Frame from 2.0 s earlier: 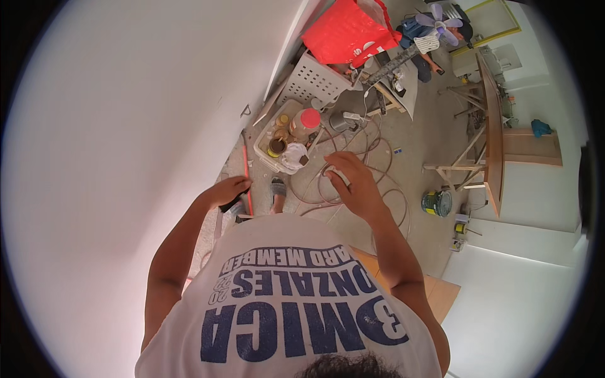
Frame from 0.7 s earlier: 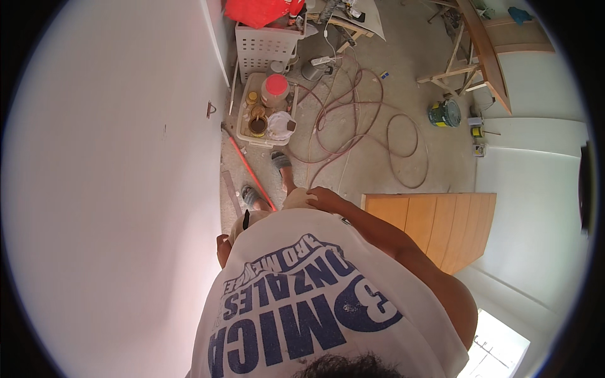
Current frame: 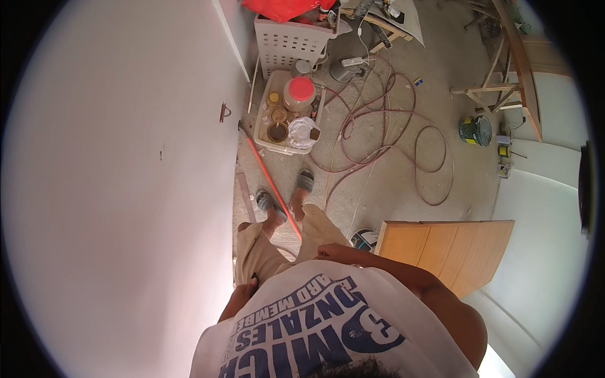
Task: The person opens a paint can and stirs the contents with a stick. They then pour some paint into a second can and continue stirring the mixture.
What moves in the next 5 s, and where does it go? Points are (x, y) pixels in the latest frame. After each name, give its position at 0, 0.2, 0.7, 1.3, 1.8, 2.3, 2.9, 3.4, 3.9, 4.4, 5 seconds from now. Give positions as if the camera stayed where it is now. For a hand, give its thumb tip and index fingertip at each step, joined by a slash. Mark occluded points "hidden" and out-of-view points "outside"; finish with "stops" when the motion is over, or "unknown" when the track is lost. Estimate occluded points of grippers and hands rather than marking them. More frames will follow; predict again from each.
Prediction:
left hand: (258, 277)/(259, 291) (268, 284)/(267, 298) (266, 164)/(260, 149) (282, 143)/(271, 121) stops
right hand: (318, 260)/(324, 260) (320, 267)/(321, 268) (296, 139)/(294, 138) (275, 126)/(276, 124) (283, 128)/(282, 126) stops

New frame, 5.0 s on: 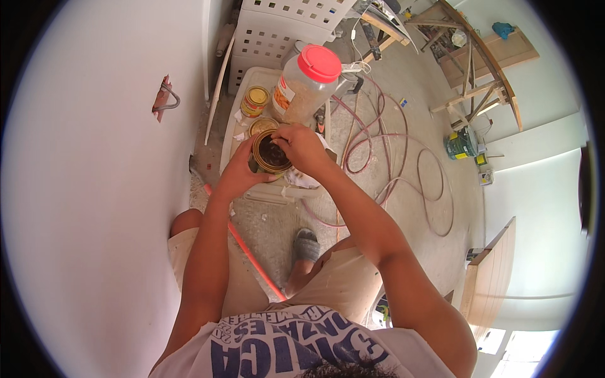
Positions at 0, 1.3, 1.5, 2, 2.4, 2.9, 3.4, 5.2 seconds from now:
open can of brown paint: (272, 152) (273, 153) (270, 152) (261, 159) (247, 155) (263, 157) (269, 154) (272, 152)
thin wooden stirring stick: (274, 141) (280, 151) (273, 142) hidden hidden hidden (268, 149) (277, 155)
left hand: (274, 178)/(261, 134) (274, 179)/(261, 135) (273, 179)/(259, 135) (259, 173)/(248, 137) (249, 172)/(242, 136) (266, 177)/(253, 138) (273, 179)/(260, 136) (275, 179)/(262, 134)
right hand: (278, 143)/(279, 142) (279, 148)/(280, 148) (276, 144)/(277, 143) (261, 147)/(261, 143) (262, 147)/(261, 144) (270, 144)/(270, 141) (275, 147)/(274, 146) (279, 148)/(277, 146)

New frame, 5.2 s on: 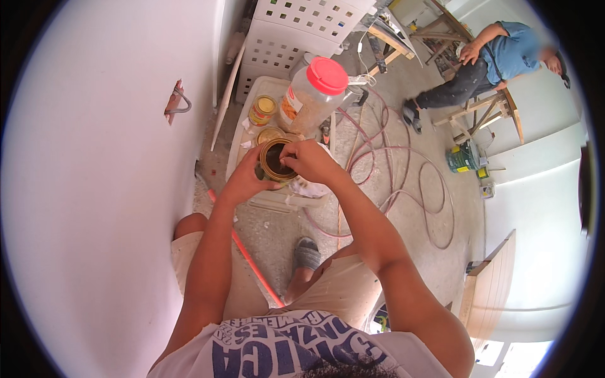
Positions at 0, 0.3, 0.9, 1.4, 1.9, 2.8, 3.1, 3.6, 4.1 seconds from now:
thin wooden stirring stick: (283, 163) (278, 162) (276, 152) (276, 154) (276, 159) (284, 150) (286, 155) hidden hidden
right hand: (285, 156)/(283, 154) (284, 156)/(283, 154) (284, 155)/(282, 151) (284, 154)/(282, 152) (284, 156)/(283, 154) (285, 152)/(284, 149) (286, 153)/(284, 151) (278, 156)/(278, 154) (270, 155)/(270, 154)

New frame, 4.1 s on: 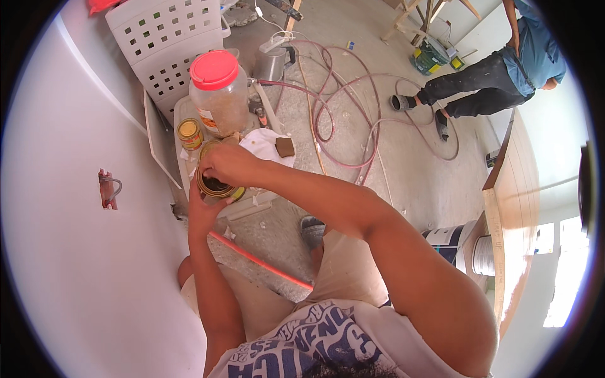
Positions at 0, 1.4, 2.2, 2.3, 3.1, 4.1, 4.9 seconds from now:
thin wooden stirring stick: hidden (213, 166) (227, 161) (229, 160) hidden hidden (240, 171)
small brown sandpaper scrap: (285, 146) (277, 145) (195, 156) (195, 158) (196, 177) (217, 196) (234, 159)
right hand: (211, 176)/(212, 173) (281, 149)/(276, 137) (212, 155)/(209, 146) (212, 157)/(206, 148) (211, 173)/(205, 169) (235, 189)/(224, 191) (247, 151)/(242, 148)

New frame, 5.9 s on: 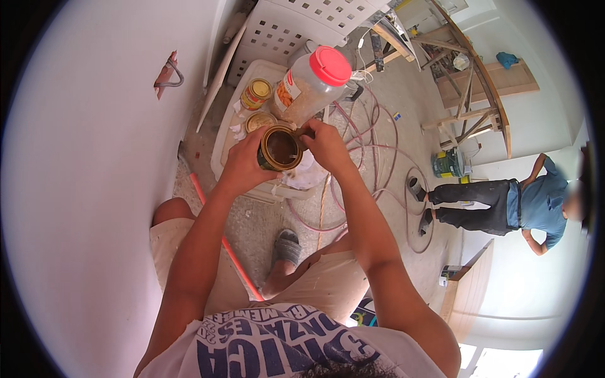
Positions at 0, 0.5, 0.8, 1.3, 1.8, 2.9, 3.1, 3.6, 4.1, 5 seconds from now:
small brown sandpaper scrap: (302, 135) (303, 144) (305, 144) (301, 154) (296, 158) (279, 146) (279, 142) (285, 127) (270, 137) (268, 152)
right hand: (303, 137)/(306, 131) (304, 147)/(309, 142) (301, 151)/(304, 140) (297, 165)/(305, 156) (287, 166)/(300, 162) (272, 151)/(286, 154) (270, 146)/(284, 149) (280, 129)/(285, 127) (275, 154)/(270, 146) (272, 159)/(268, 152)

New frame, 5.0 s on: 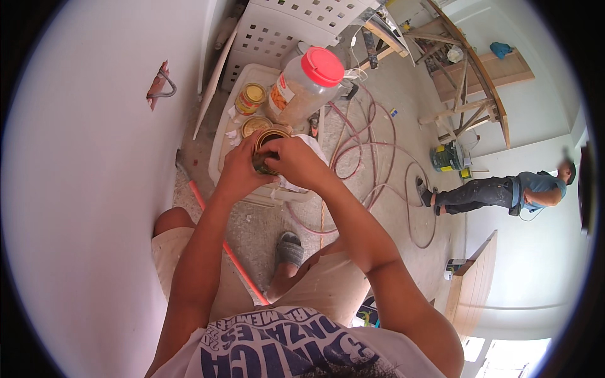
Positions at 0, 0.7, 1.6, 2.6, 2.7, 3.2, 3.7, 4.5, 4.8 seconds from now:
small brown sandpaper scrap: (265, 157) hidden (291, 157) (303, 147) (304, 144) (297, 165) stops
small yellow lidded tin: (250, 98) (250, 98) (250, 98) (250, 98) (250, 98) (250, 98) (250, 98) (238, 92) (220, 142)
left hand: (276, 179)/(259, 131) (274, 179)/(256, 131) (272, 182)/(253, 133) (297, 234)/(301, 222) (290, 253)/(295, 246) (294, 293)/(304, 288) (242, 111)/(234, 74) (256, 109)/(236, 74) (245, 164)/(215, 119)
right hand: (269, 164)/(265, 157) (268, 153)/(258, 143) (298, 161)/(289, 158) (307, 145)/(300, 142) (309, 140)/(302, 137) (309, 161)/(306, 151) (307, 125)/(311, 132) (300, 124)/(311, 122) (299, 127)/(309, 125)

